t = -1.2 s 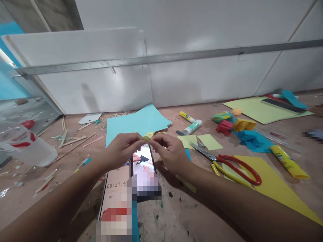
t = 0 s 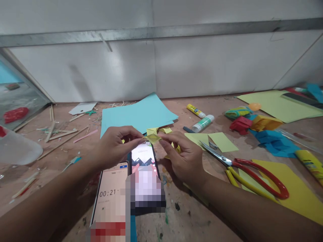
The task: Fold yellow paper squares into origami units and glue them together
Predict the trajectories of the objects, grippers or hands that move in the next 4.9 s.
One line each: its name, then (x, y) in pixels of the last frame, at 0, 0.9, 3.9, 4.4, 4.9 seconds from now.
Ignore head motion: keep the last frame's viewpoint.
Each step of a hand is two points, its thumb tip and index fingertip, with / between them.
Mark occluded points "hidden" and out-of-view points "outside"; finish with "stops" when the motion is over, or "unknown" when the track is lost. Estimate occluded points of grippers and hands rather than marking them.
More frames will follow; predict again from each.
yellow folded origami unit: (153, 138) (151, 141) (143, 127) (156, 137) (142, 134)
left hand: (145, 139)/(144, 142) (146, 144)/(149, 144) (139, 129)/(141, 133) (152, 141)/(153, 145) (149, 137)/(141, 133)
right hand: (162, 140)/(157, 137) (161, 141)/(154, 138) (151, 184)/(156, 183) (160, 151)/(155, 145) (171, 152)/(166, 141)

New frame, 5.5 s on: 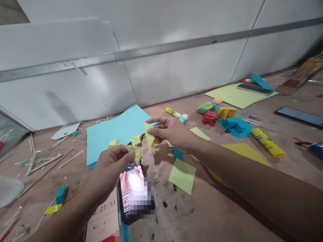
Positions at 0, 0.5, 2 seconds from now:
yellow folded origami unit: (149, 134) (146, 137) (128, 140)
left hand: (136, 150)/(135, 158) (140, 154)/(138, 158) (136, 149)/(131, 153)
right hand: (147, 131)/(146, 129) (147, 134)/(145, 127) (130, 154)/(135, 146)

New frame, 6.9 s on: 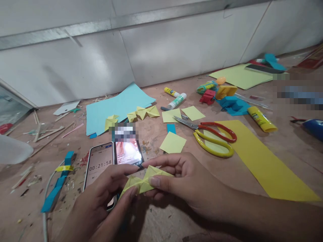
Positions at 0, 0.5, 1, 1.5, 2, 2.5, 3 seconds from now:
yellow folded origami unit: (134, 184) (140, 186) (145, 187) (150, 189) stops
yellow folded origami unit: (155, 175) (164, 193) (169, 216) (169, 184) (150, 162) stops
right hand: (143, 180)/(141, 165) (154, 195)/(144, 192) (161, 205)/(149, 215) (160, 184)/(151, 187) (146, 185)/(140, 148) (138, 196)/(132, 159) (138, 194)/(130, 159)

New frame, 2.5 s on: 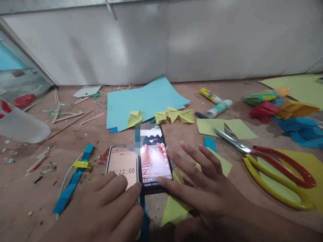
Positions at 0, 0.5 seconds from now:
left hand: (145, 219)/(133, 216) (135, 201)/(135, 209)
right hand: (172, 239)/(163, 178) (168, 229)/(160, 177)

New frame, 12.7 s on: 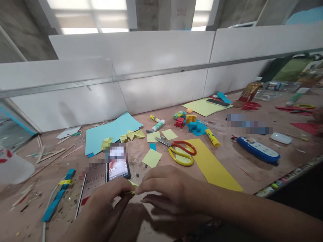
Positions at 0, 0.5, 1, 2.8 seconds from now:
yellow folded origami unit: (133, 186) (113, 161) (146, 204) (150, 199)
white and green glue stick: (158, 125) (158, 125) hidden (146, 163)
left hand: (130, 192)/(134, 198) (116, 160)/(112, 143) (145, 199)/(144, 199) (139, 162)/(137, 163)
right hand: (144, 197)/(137, 194) (168, 129)/(166, 129) unknown

